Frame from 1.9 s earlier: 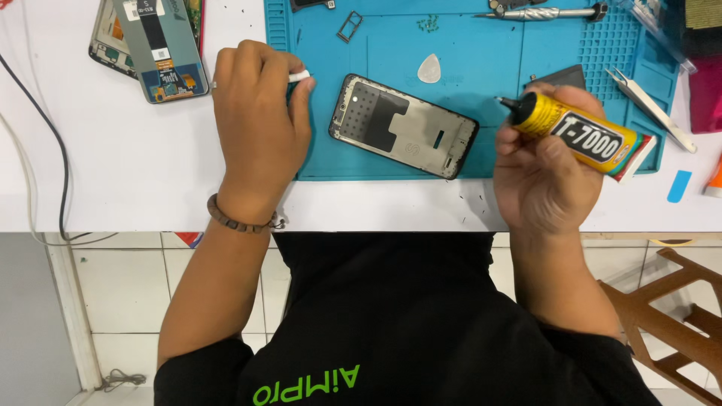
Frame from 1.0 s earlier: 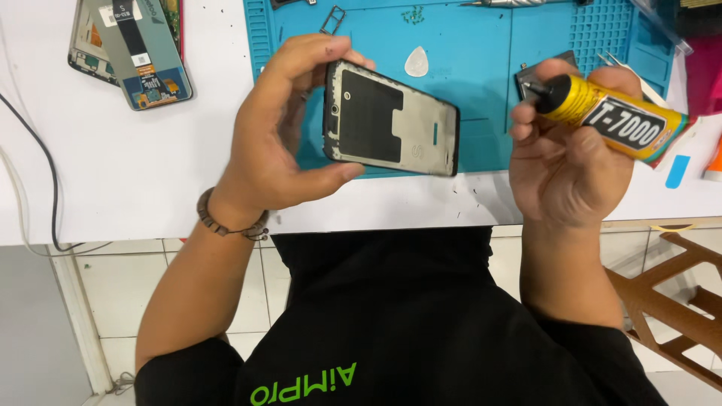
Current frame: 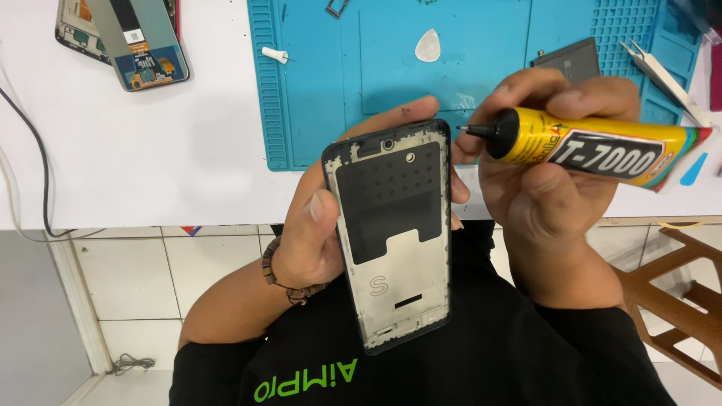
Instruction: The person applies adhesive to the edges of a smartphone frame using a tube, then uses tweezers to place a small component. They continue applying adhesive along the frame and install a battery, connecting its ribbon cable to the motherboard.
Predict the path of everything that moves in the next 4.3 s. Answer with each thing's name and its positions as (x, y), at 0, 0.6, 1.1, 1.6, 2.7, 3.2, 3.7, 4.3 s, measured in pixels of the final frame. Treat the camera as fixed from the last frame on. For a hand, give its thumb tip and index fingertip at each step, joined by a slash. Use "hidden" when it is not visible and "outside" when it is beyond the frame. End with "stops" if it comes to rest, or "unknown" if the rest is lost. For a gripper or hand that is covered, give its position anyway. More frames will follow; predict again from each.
smartphone frame: (393, 235) (410, 233) (407, 232) (403, 231) (348, 183) (378, 192) (389, 217) (407, 224)
yellow T-7000 glue tube: (592, 150) (576, 118) (574, 153) (566, 152) (450, 118) (440, 105) stops
metal tweezers: (668, 83) (668, 83) (668, 83) (668, 83) (668, 83) (669, 76) (665, 131) (584, 133)
left hand: (329, 201)/(430, 110) (352, 221)/(425, 112) (355, 213)/(422, 119) (349, 210)/(420, 120) (293, 144)/(363, 88) (335, 148)/(406, 104) (341, 160)/(435, 124) (351, 164)/(458, 129)
right hand: (543, 173)/(563, 114) (563, 142)/(546, 92) (514, 172)/(541, 110) (508, 169)/(531, 112) (442, 101)/(459, 66) (666, 78)/(676, 84) (696, 103)/(694, 90) (595, 147)/(561, 124)

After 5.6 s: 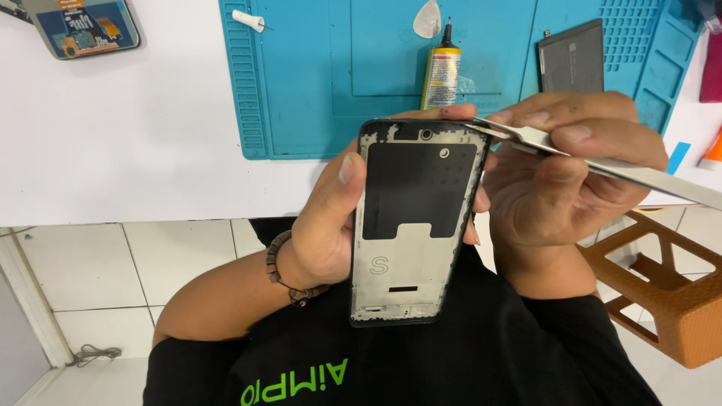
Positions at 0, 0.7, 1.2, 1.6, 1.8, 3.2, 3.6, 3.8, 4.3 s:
metal tweezers: (604, 165) (591, 149) (600, 152) (583, 155) (581, 148) (588, 96) (578, 79) (577, 79) (617, 85)
left hand: (361, 165)/(466, 117) (362, 159)/(465, 117) (360, 167)/(470, 121) (363, 160)/(462, 117) (365, 156)/(460, 118) (367, 155)/(478, 123) (369, 159)/(480, 128) (370, 159)/(477, 133) (359, 152)/(463, 117)
right hand: (576, 164)/(570, 143) (569, 154)/(564, 135) (586, 156)/(576, 136) (565, 154)/(556, 137) (558, 148)/(550, 133) (583, 104)/(551, 106) (583, 85)/(547, 100) (582, 84)/(549, 100) (638, 87)/(594, 104)

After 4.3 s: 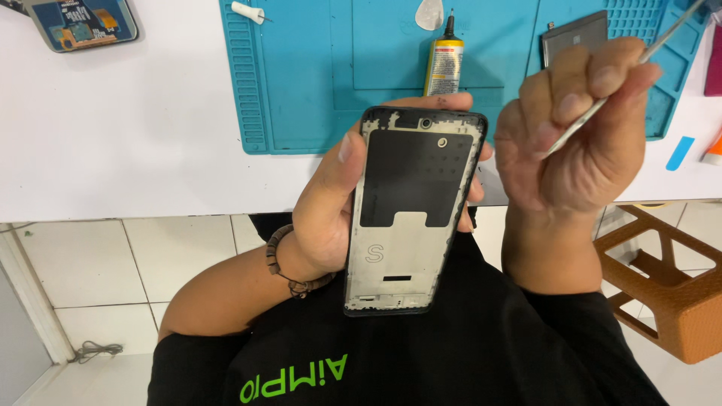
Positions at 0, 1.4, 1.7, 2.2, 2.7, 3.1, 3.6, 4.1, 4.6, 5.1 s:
smartphone frame: (411, 213) (333, 153) (326, 147) (297, 122) (345, 168) (383, 192) stops
yellow T-7000 glue tube: (443, 77) (443, 77) (443, 77) (443, 77) (605, 148) (588, 135) (568, 136) (559, 135) (551, 138) (546, 145)
metal tweezers: (626, 74) hidden hidden (620, 50) stops
left hand: (362, 144)/(468, 109) (232, 115)/(367, 62) (218, 107)/(357, 75) (194, 123)/(223, 16) (263, 125)/(340, 45) (311, 149)/(404, 75) (315, 163)/(414, 84) (320, 165)/(413, 86) stops
right hand: (647, 78)/(601, 95) (701, 94)/(640, 97) (661, 78)/(655, 111) (568, 52)/(627, 27) (544, 154)/(640, 104) (515, 164)/(558, 93) (501, 164)/(540, 93) (500, 159)/(535, 91) (494, 160)/(537, 93) (495, 154)/(534, 96)

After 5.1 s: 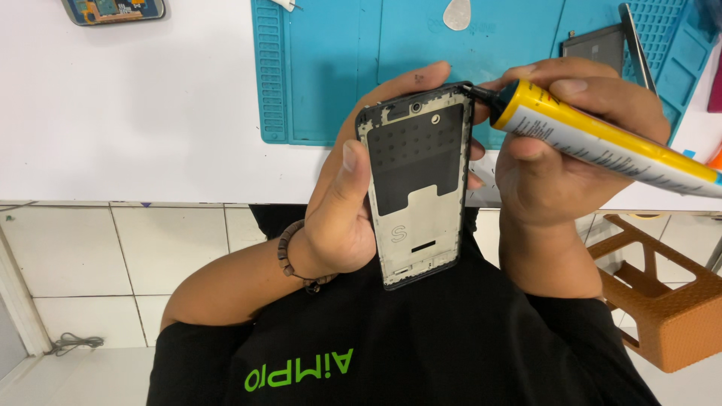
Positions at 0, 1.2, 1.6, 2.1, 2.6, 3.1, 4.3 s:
smartphone frame: (417, 187) (394, 128) (393, 121) (393, 119) (392, 119) (394, 120) (396, 124)
yellow T-7000 glue tube: (596, 141) (478, 103) (478, 90) (485, 68) (480, 74) (482, 94) (485, 152)
left hand: (359, 151)/(442, 81) (397, 96)/(397, 34) (390, 89)/(391, 39) (390, 84)/(383, 21) (387, 87)/(380, 42) (387, 86)/(382, 33) (384, 87)/(384, 45)
right hand: (529, 152)/(569, 97) (425, 106)/(439, 59) (423, 89)/(441, 51) (422, 79)/(447, 37) (423, 78)/(442, 45) (425, 93)/(443, 63) (435, 148)/(448, 120)

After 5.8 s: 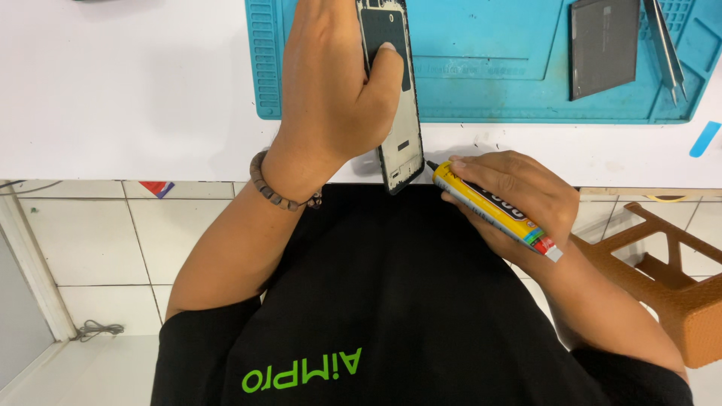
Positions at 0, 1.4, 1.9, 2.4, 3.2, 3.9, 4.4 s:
smartphone frame: (395, 92) (348, 71) (352, 85) (351, 86) (360, 91) (365, 93) (372, 97)
yellow T-7000 glue tube: (493, 208) (571, 46) (532, 45) (527, 49) (520, 81) (524, 119) (527, 140)
left hand: (376, 53)/(376, 18) (367, 123)/(242, 9) (376, 142)/(250, 55) (375, 141)/(251, 55) (385, 144)/(268, 67) (388, 144)/(275, 70) (393, 147)/(292, 90)
right hand: (445, 206)/(458, 174) (480, 69)/(497, 23) (451, 51)/(463, 21) (448, 50)/(461, 20) (453, 71)/(464, 49) (461, 106)/(472, 83) (465, 127)/(473, 102)

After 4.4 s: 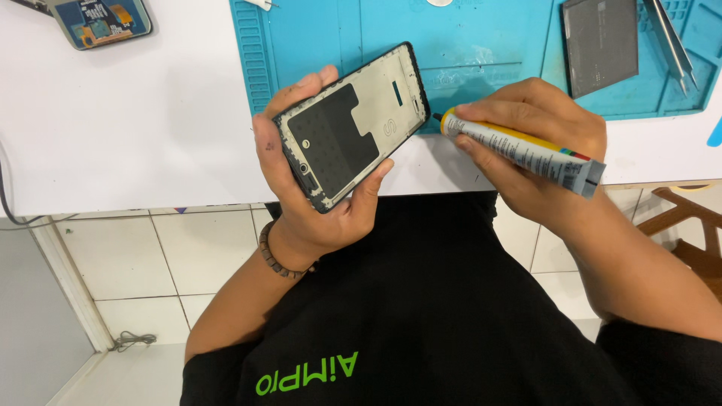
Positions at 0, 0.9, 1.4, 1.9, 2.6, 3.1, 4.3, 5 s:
smartphone frame: (354, 125) (357, 131) (351, 116) (355, 120) (359, 115) stops
yellow T-7000 glue tube: (519, 150) (625, 108) (591, 90) (476, 49) (477, 45) (466, 62) (468, 124) (479, 166)
left hand: (383, 167)/(271, 131) (332, 160)/(308, 78) (355, 152)/(300, 31) (350, 115)/(323, 46) (355, 105)/(320, 29) (357, 103)/(329, 39) (357, 101)/(335, 48) (350, 103)/(323, 26)
right hand: (456, 140)/(462, 115) (543, 109)/(576, 80) (499, 88)/(524, 56) (404, 59)/(418, 27) (406, 54)/(422, 25) (405, 59)/(418, 41) (418, 114)/(426, 103) (431, 155)/(436, 141)

